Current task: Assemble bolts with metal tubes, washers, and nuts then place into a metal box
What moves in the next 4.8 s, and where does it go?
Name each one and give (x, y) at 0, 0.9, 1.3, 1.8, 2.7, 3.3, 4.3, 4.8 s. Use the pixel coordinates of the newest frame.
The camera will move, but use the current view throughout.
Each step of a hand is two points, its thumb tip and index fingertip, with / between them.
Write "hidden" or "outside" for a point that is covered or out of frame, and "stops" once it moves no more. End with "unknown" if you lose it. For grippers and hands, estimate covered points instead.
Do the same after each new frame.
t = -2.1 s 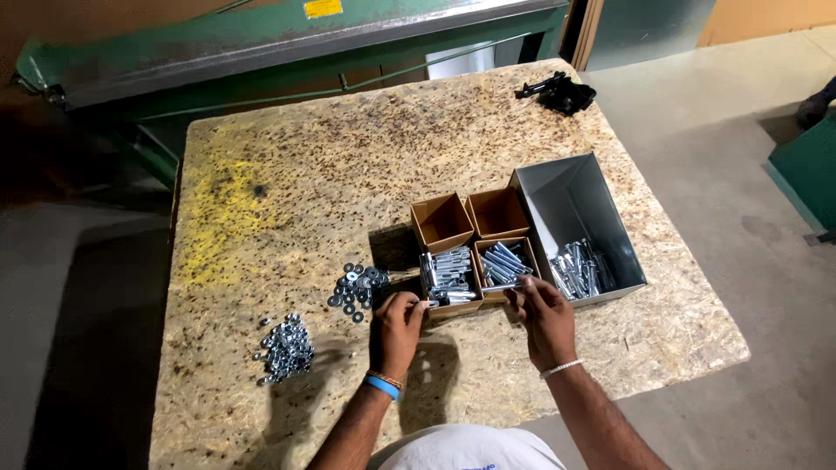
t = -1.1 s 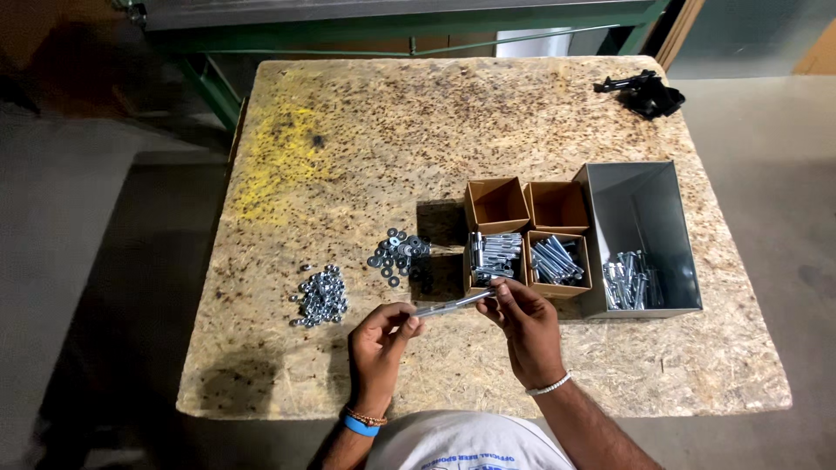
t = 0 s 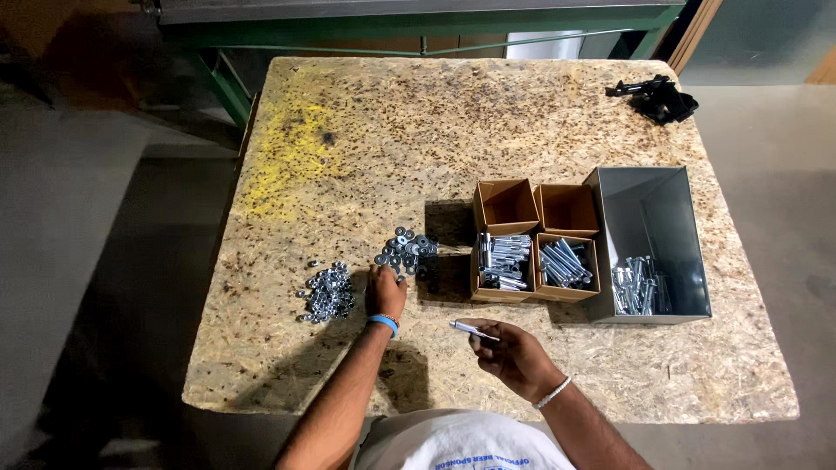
steel bolt: (479, 332) (434, 317) (432, 320) (443, 322) (482, 316) (493, 300) (487, 294) (496, 313)
metal tube: (469, 329) (429, 314) (429, 318) (440, 319) (472, 315) (485, 298) (478, 294) (491, 312)
flat metal washer: hidden (417, 311) (419, 312) (429, 316) (460, 314) (474, 298) (468, 293) (480, 310)
small hex nut: hidden hidden hidden (349, 313) (455, 314) (470, 297) (464, 292) (477, 309)
left hand: (404, 280)/(395, 277) (413, 319)/(416, 312) (355, 319)/(347, 317) (354, 315)/(351, 312) (458, 314)/(459, 306) (471, 294)/(472, 293) (465, 284)/(465, 292) (482, 309)/(486, 298)
right hand: (489, 328)/(464, 324) (437, 314)/(442, 320) (434, 320)/(440, 321) (447, 322)/(443, 320) (481, 315)/(473, 312) (494, 298)/(488, 294) (488, 292)/(481, 287) (502, 307)/(503, 313)

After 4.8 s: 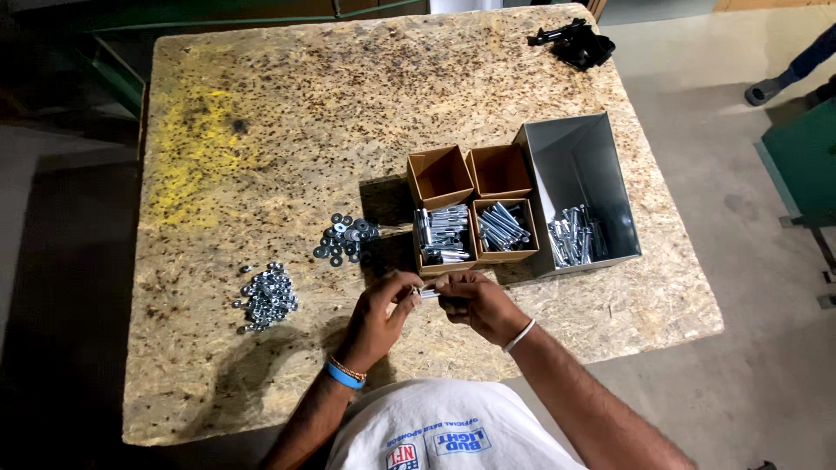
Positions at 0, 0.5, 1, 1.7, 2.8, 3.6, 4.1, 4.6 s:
steel bolt: (435, 292) (593, 218) hidden hidden hidden hidden hidden hidden
metal tube: (430, 292) (590, 215) hidden hidden hidden hidden hidden hidden
flat metal washer: (418, 292) (585, 209) hidden hidden hidden hidden hidden hidden
small hex nut: (414, 292) (582, 208) hidden hidden hidden hidden hidden hidden
steel bolt: hidden hidden hidden (518, 222) (414, 295) (424, 287) (414, 284) (412, 292)
metal tube: hidden hidden hidden hidden (395, 297) (416, 287) (408, 285) (408, 289)
left hand: (418, 292)/(421, 281) (367, 288)/(373, 277) (375, 279)/(383, 278) (444, 262)/(435, 255) (398, 300)/(391, 292) (351, 250)/(342, 255) (375, 283)/(379, 280) (375, 306)/(373, 287)
right hand: (440, 286)/(441, 291) (588, 218)/(585, 206) (488, 248)/(483, 225) (522, 215)/(533, 211) (421, 276)/(417, 282) (415, 292)/(419, 288) (410, 285)/(416, 288) (406, 289)/(414, 293)

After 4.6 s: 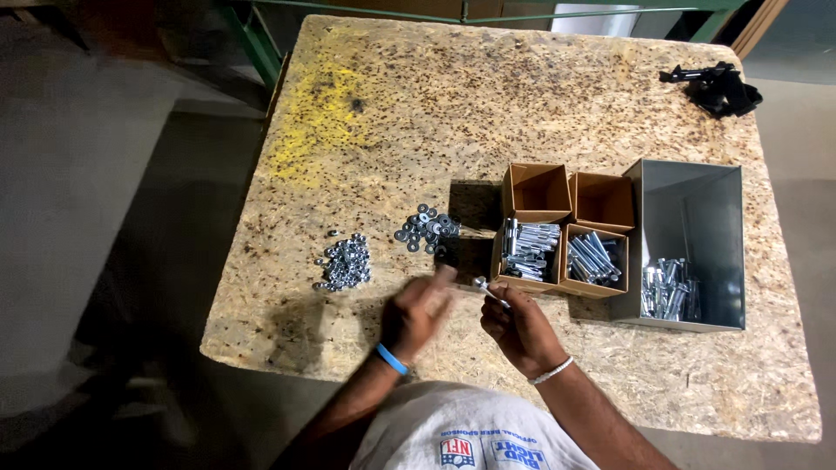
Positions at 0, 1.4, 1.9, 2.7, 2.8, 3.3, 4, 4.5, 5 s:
steel bolt: (494, 295) (492, 293) (494, 294) (499, 295) (499, 294) (500, 303) (537, 301) (672, 282) hidden
metal tube: (490, 291) (484, 293) (485, 293) (491, 292) (490, 292) (490, 300) (530, 298) (668, 279) hidden
flat metal washer: (479, 282) (475, 292) (477, 292) (481, 291) (480, 291) (479, 296) (520, 294) (658, 273) hidden
small hex nut: hidden (470, 290) (473, 291) (477, 290) (475, 291) (474, 295) (516, 293) (654, 270) hidden
left hand: (456, 298)/(458, 280) (473, 293)/(473, 279) (478, 294)/(479, 284) (454, 303)/(477, 298) (468, 284)/(470, 286) (476, 295)/(477, 299) (497, 308)/(493, 309) (466, 288)/(466, 283) (492, 283)/(491, 288)
right hand: (488, 291)/(496, 297) (488, 296)/(491, 293) (489, 296)/(490, 295) (490, 294)/(490, 293) (488, 295)/(489, 294) (488, 300)/(491, 300) (529, 299)/(531, 309) (679, 300)/(683, 279) (586, 270)/(607, 278)

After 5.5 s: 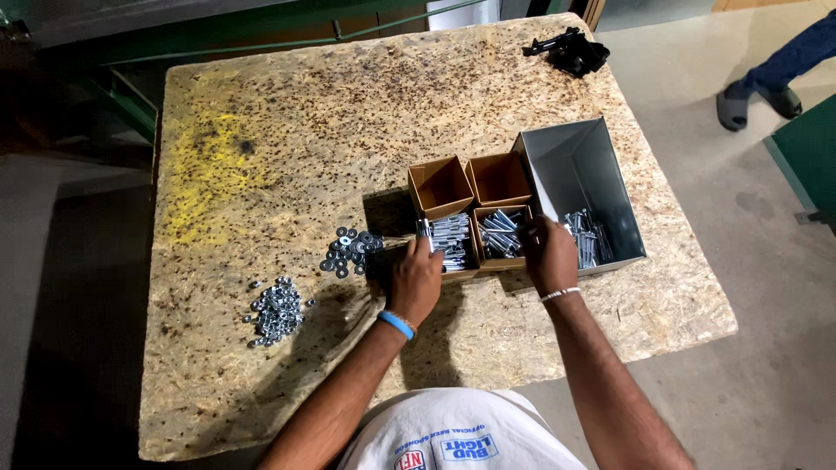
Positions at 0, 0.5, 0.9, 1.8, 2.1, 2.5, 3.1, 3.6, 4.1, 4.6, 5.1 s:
steel bolt: (529, 232) (535, 237) (468, 278) (418, 298) (416, 298) (435, 291) (434, 293) (411, 309) (402, 317) (426, 319) (437, 316)
metal tube: hidden (425, 229) (409, 288) (400, 303) (410, 299) (428, 288) (427, 291) (404, 307) (397, 315) (420, 317) (430, 317)
flat metal washer: hidden hidden hidden hidden hidden hidden (380, 265) (388, 302) (388, 311) (409, 313) (422, 318)
small hex nut: hidden hidden hidden hidden hidden hidden hidden hidden hidden (286, 314) (414, 321)
left hand: (437, 264)/(436, 261) (430, 263)/(430, 260) (390, 294)/(393, 286) (386, 312)/(383, 303) (385, 290)/(383, 287) (384, 268)/(379, 261) (379, 264)/(378, 275) (387, 314)/(387, 297) (297, 320)/(290, 312) (295, 315)/(288, 311) (415, 323)/(410, 313)
right hand: (519, 238)/(525, 233) (559, 244)/(547, 239) (485, 266)/(479, 269) (427, 282)/(421, 291) (417, 293)/(419, 303) (438, 284)/(439, 291) (438, 286)/(441, 295) (409, 301)/(415, 308) (401, 313)/(400, 316) (423, 315)/(424, 318) (438, 315)/(443, 321)

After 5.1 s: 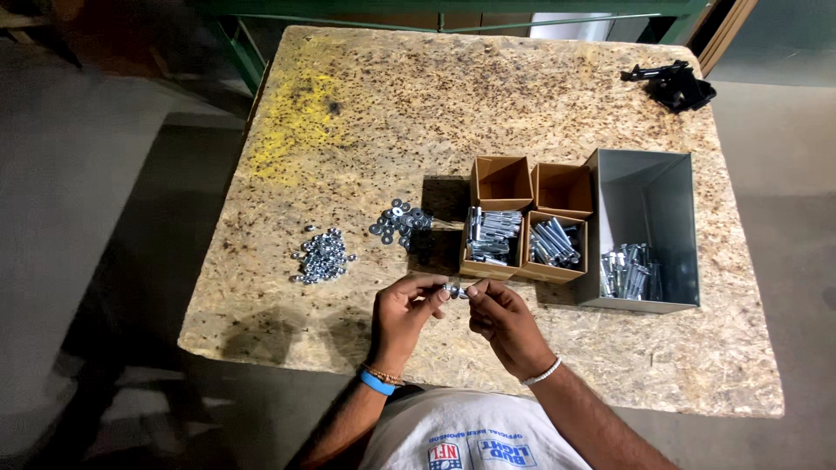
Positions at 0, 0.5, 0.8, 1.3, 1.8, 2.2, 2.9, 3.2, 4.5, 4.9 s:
steel bolt: (469, 292) (494, 299) (480, 291) (472, 288) (475, 282) stops
metal tube: (462, 291) (483, 300) (468, 290) (462, 287) (464, 281) stops
flat metal washer: (455, 290) (473, 300) (457, 290) (454, 285) (453, 279) stops
small hex nut: (447, 290) (467, 300) (452, 289) (448, 281) stops
left hand: (447, 291)/(445, 282) (468, 301)/(466, 294) (455, 291)/(453, 285) (449, 283)/(456, 274) (451, 277)/(450, 271) (454, 273)/(454, 271) (445, 282)/(450, 267) (452, 280)/(447, 275) (431, 277)/(449, 265) (435, 269)/(440, 268)
right hand: (470, 292)/(474, 299) (487, 296)/(490, 303) (475, 289)/(476, 295) (471, 283)/(474, 294) (470, 284)/(470, 286) (474, 284)/(475, 282) (475, 275)/(479, 282) (479, 275)/(476, 278) (468, 276)/(474, 276) (467, 283)/(475, 281)

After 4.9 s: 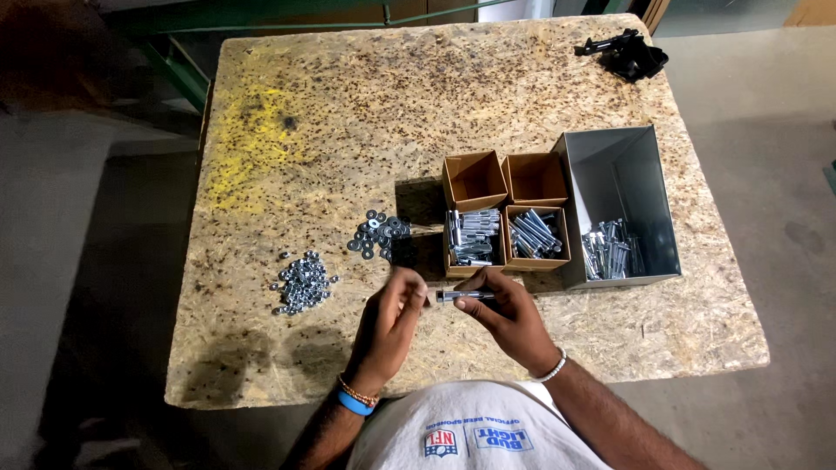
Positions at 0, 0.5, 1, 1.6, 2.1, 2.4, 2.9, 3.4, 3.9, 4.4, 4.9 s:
steel bolt: (465, 295) (468, 305) (582, 240) hidden hidden hidden hidden hidden hidden hidden hidden
metal tube: (455, 295) (456, 307) (577, 235) hidden hidden hidden hidden hidden hidden hidden hidden
flat metal washer: (441, 295) (443, 308) (567, 229) hidden hidden hidden hidden hidden hidden hidden hidden
small hex nut: (438, 295) (439, 309) (563, 227) hidden hidden hidden hidden hidden hidden hidden hidden
steel bolt: hidden hidden hidden hidden hidden (561, 235) (542, 251) (479, 260) (448, 307) (456, 312) (457, 302)
metal tube: hidden hidden hidden hidden hidden hidden (485, 233) (446, 274) (439, 309) (451, 312) (452, 301)
left hand: (421, 292)/(426, 289) (440, 305)/(428, 325) (436, 305)/(429, 288) (427, 297)/(423, 284) (456, 278)/(450, 279) (474, 254)/(473, 246) (497, 243)/(494, 234) (460, 275)/(461, 264) (435, 319)/(443, 288) (408, 260)/(398, 254) (400, 265)/(394, 279)
right hand: (455, 301)/(462, 297) (457, 312)/(465, 309) (575, 242)/(569, 245) (569, 247)/(579, 239) (535, 249)/(539, 250) (562, 239)/(569, 233) (565, 246)/(564, 243) (504, 247)/(503, 244) (451, 291)/(440, 302) (469, 298)/(465, 307) (467, 303)/(468, 302)

